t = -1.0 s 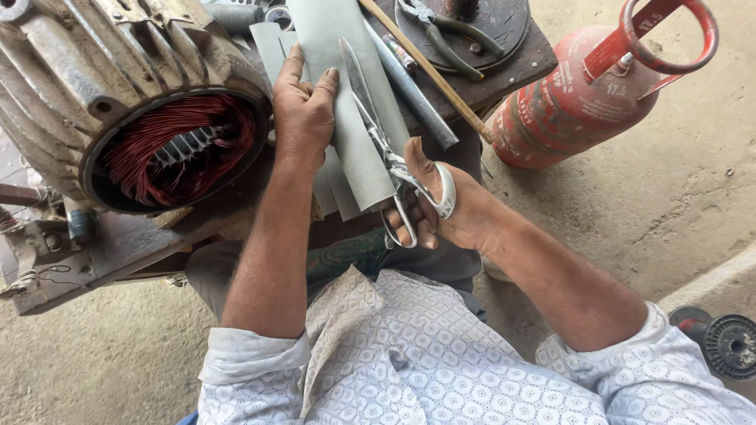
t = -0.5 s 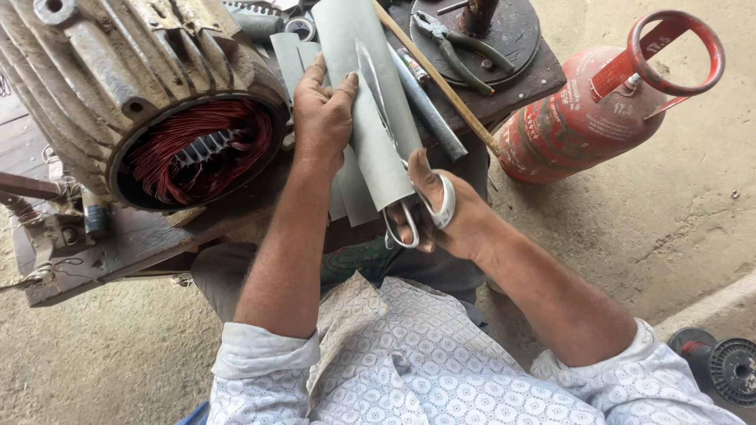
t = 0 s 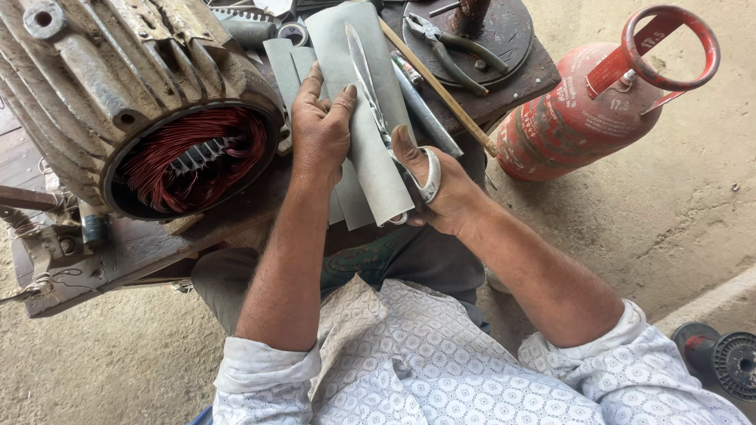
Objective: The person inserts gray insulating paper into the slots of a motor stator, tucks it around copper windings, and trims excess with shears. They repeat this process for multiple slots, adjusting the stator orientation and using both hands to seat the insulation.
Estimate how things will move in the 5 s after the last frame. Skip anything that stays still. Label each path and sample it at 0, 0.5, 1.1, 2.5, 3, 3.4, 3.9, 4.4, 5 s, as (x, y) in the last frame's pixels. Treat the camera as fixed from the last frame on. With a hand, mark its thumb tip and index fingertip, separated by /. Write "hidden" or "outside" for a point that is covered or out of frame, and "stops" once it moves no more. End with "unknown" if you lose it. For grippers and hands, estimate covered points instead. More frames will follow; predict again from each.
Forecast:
metal shears: (386, 136) (383, 114) (376, 97) (433, 68) (426, 83) stops
wide curled gray paper sheet: (369, 106) (374, 101) (385, 100) (280, 156) stops
long gray paper strip: hidden (357, 126) (354, 114) (439, 160) (308, 174) (314, 173) (338, 202) (337, 221) (347, 229)
narrow pale gray paper piece: (341, 171) (341, 171) (341, 171) (341, 171) (341, 171) (324, 194) hidden hidden hidden
left hand: (351, 90)/(317, 65) (348, 86)/(318, 58) (354, 91)/(326, 63) (434, 194)/(433, 190) (319, 217)/(323, 217) (327, 195)/(326, 198) (347, 211)/(347, 204) (334, 204)/(330, 196) (357, 228)/(342, 204)
right hand: (404, 131)/(375, 172) (408, 92)/(379, 135) (393, 85)/(379, 129) (435, 95)/(448, 76) (400, 217)/(398, 225) (356, 202)/(358, 201) (374, 252)/(368, 239) (375, 313)/(374, 250) (376, 298)/(374, 252)

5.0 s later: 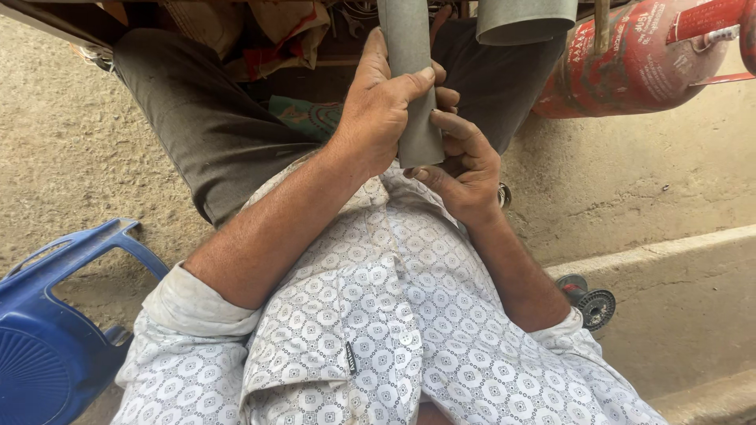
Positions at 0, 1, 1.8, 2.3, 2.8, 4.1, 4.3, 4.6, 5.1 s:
metal shears: outside outside outside outside (472, 120) (438, 68) (438, 67) (436, 72) (435, 78)
wide curled gray paper sheet: (526, 17) outside outside stops
long gray paper strip: (411, 65) outside outside outside outside outside outside outside outside
left hand: (425, 69)/(411, 27) (364, 55)/(379, 47) (350, 13)/(366, 29) (359, 21)/(370, 41) (345, 3)/(360, 19) outside/(382, 3) (367, 4)/(387, 5) (367, 5)/(385, 9) (363, 10)/(381, 12)
right hand: (415, 170)/(433, 113) outside outside outside (479, 175)/(463, 166) (445, 137)/(443, 129) (442, 138)/(443, 128) (441, 134)/(444, 133) (443, 134)/(446, 142)

